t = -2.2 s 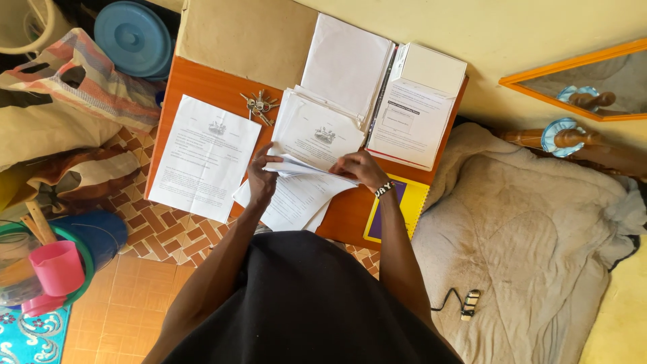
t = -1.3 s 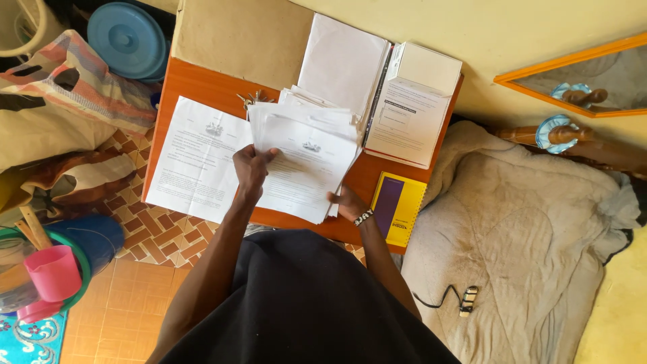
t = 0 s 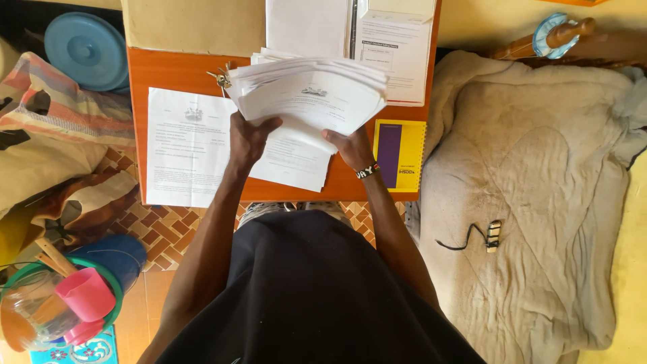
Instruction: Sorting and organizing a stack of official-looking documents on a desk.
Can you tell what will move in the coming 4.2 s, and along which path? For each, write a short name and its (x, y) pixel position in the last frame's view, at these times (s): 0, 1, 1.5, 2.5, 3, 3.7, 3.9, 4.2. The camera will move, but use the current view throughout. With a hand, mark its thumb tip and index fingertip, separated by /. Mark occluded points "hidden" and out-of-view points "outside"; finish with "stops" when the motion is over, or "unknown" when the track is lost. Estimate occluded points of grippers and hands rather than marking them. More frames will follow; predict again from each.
stack of printed documents: (306, 99) (315, 105) (295, 146) (299, 151) (299, 126) (298, 116) (294, 114) (297, 121)
left hand: (281, 123)/(272, 112) (280, 111)/(274, 111) (283, 147)/(278, 147) (281, 131)/(278, 126) (275, 130)/(277, 123) (274, 130)/(271, 120) (271, 124)/(264, 112) (270, 126)/(269, 120)
right hand: (322, 137)/(323, 130) (319, 129)/(327, 121) (309, 173)/(309, 160) (319, 164)/(321, 157) (341, 119)/(340, 114) (341, 114)/(344, 120) (338, 113)/(335, 120) (345, 104)/(333, 123)

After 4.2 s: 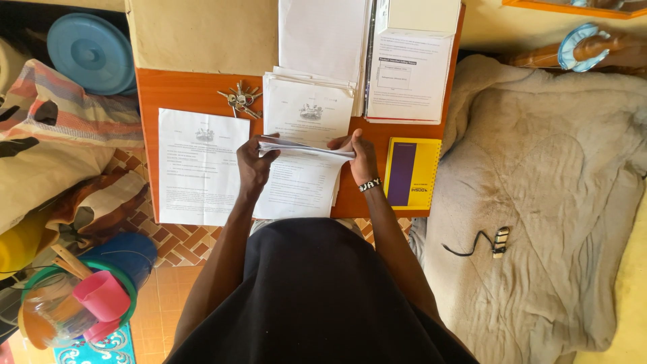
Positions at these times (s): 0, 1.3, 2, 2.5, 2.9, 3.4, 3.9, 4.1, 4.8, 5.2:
stack of printed documents: (306, 149) (303, 144) (301, 146) (309, 163) (308, 163) (306, 162) (307, 154) (306, 154) (304, 163) (307, 171)
printed sheet with crest: hidden hidden (312, 117) (312, 117) (311, 122) (308, 138) hidden hidden hidden hidden
left hand: (278, 153)/(277, 146) (271, 160)/(274, 159) (271, 152)/(267, 147) (274, 164)/(279, 164) (271, 163)/(277, 164) (271, 164)/(276, 162) (275, 163)/(276, 161) (275, 161)/(276, 161) (276, 163)/(276, 157) (278, 168)/(280, 169)
right hand: (356, 134)/(343, 151) (346, 141)/(346, 132) (349, 147)/(343, 145) (361, 117)/(357, 107) (342, 128)/(351, 108) (346, 135)/(347, 128) (354, 151)/(336, 146) (346, 153)/(336, 146) (351, 158)/(336, 154) (362, 116)/(356, 96)

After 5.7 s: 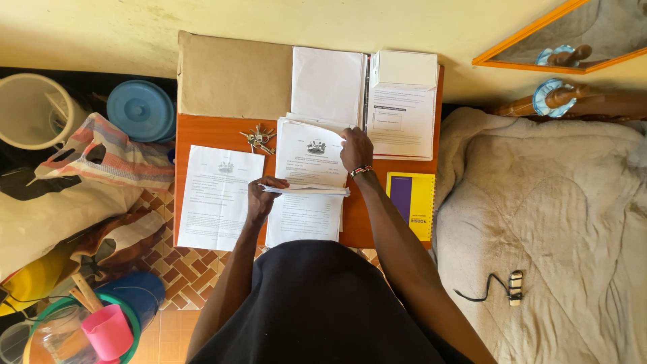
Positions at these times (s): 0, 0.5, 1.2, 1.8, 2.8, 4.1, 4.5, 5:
stack of printed documents: (306, 189) (306, 186) (301, 188) (311, 183) (303, 173) (301, 180) stops
printed sheet with crest: (312, 157) (306, 161) (296, 176) hidden hidden hidden hidden hidden
left hand: (274, 191)/(281, 188) (279, 186)/(281, 186) (277, 181)/(282, 178) (280, 183)/(284, 185) (276, 169)/(277, 170) (275, 181)/(279, 180) stops
right hand: (347, 142)/(345, 134) (340, 160)/(344, 157) (335, 187)/(338, 188) (341, 153)/(346, 130) (338, 152)/(331, 167) (338, 157)/(329, 166) (339, 149)/(340, 126) (336, 147)/(340, 134)

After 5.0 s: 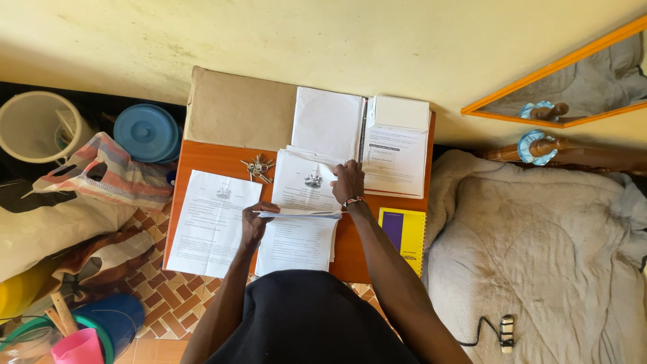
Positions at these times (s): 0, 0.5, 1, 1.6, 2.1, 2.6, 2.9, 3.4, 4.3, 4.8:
stack of printed documents: (300, 213) (303, 203) (302, 222) (307, 214) (309, 221) (327, 163) (329, 189) (326, 188) (311, 188) (312, 173)
left hand: (270, 214)/(277, 213) (276, 208)/(276, 191) (276, 203)/(276, 202) (290, 183)/(296, 179) (293, 219)/(289, 207) (312, 178)/(311, 169) (308, 191)/(302, 176) (309, 198)/(303, 186) (297, 193)/(296, 188) (292, 191)/(292, 185)
right hand: (333, 184)/(338, 172) (323, 196)/(321, 192) (376, 199)/(344, 194) (338, 207)/(329, 196) (329, 227)/(322, 211) (338, 189)/(345, 178) (335, 201)/(351, 185) (330, 202)/(337, 191) (343, 203)/(347, 179) (311, 211)/(300, 183)

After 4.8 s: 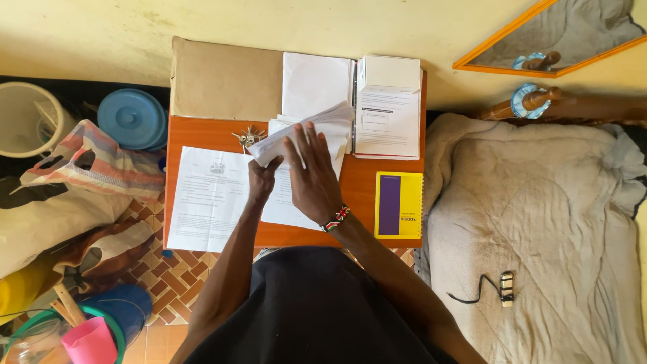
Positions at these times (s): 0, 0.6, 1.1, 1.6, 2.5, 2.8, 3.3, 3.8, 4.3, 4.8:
stack of printed documents: (298, 133) (311, 151) (310, 153) (313, 174) (289, 166) (240, 172) (225, 184) (233, 194) (205, 189) (205, 189)
creased document with attached slip: (210, 199) (210, 199) (210, 199) (210, 199) (204, 222) (117, 237) (149, 184) (187, 171) (262, 174) (294, 169)
left hand: (281, 157)/(281, 152) (292, 168)/(293, 162) (291, 170)/(289, 171) (300, 177)/(299, 176) (168, 243)/(160, 237) (109, 278)/(108, 274) (160, 230)/(157, 223) (177, 210)/(177, 205) (242, 198)/(242, 195) (257, 188)/(266, 181)
right hand: (299, 169)/(284, 138) (337, 176)/(333, 155) (319, 187)/(318, 175) (335, 191)/(332, 183) (312, 181)/(314, 172) (266, 186)/(267, 180) (241, 197)/(245, 195) (240, 197)/(242, 207) (309, 166)/(301, 158) (342, 145)/(331, 142)

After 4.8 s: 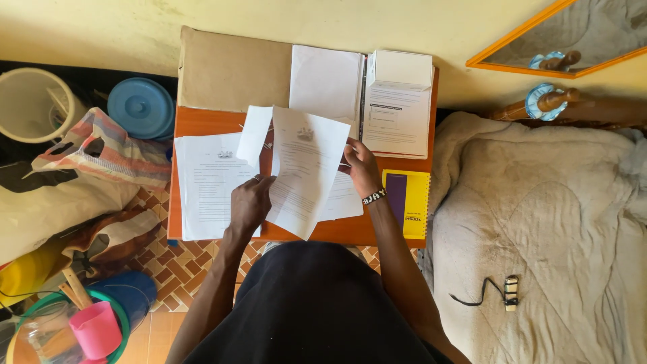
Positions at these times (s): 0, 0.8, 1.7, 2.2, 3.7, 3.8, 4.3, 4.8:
creased document with attached slip: (303, 170) (331, 163) (306, 140) (262, 158) (329, 180) (315, 161) (309, 136) (307, 97)
left hand: (263, 186)/(273, 179) (287, 119)/(286, 116) (316, 157)/(327, 160) (322, 154)/(325, 153) (323, 157)/(330, 167) (328, 156)/(331, 162) (336, 176)/(338, 166) (333, 172)/(332, 162)
right hand: (353, 145)/(341, 141) (375, 143)/(383, 126) (347, 153)/(337, 146) (336, 156)/(338, 152) (364, 166)/(366, 152) (352, 170)/(358, 149) (341, 165)/(346, 163) (342, 162)/(336, 161)

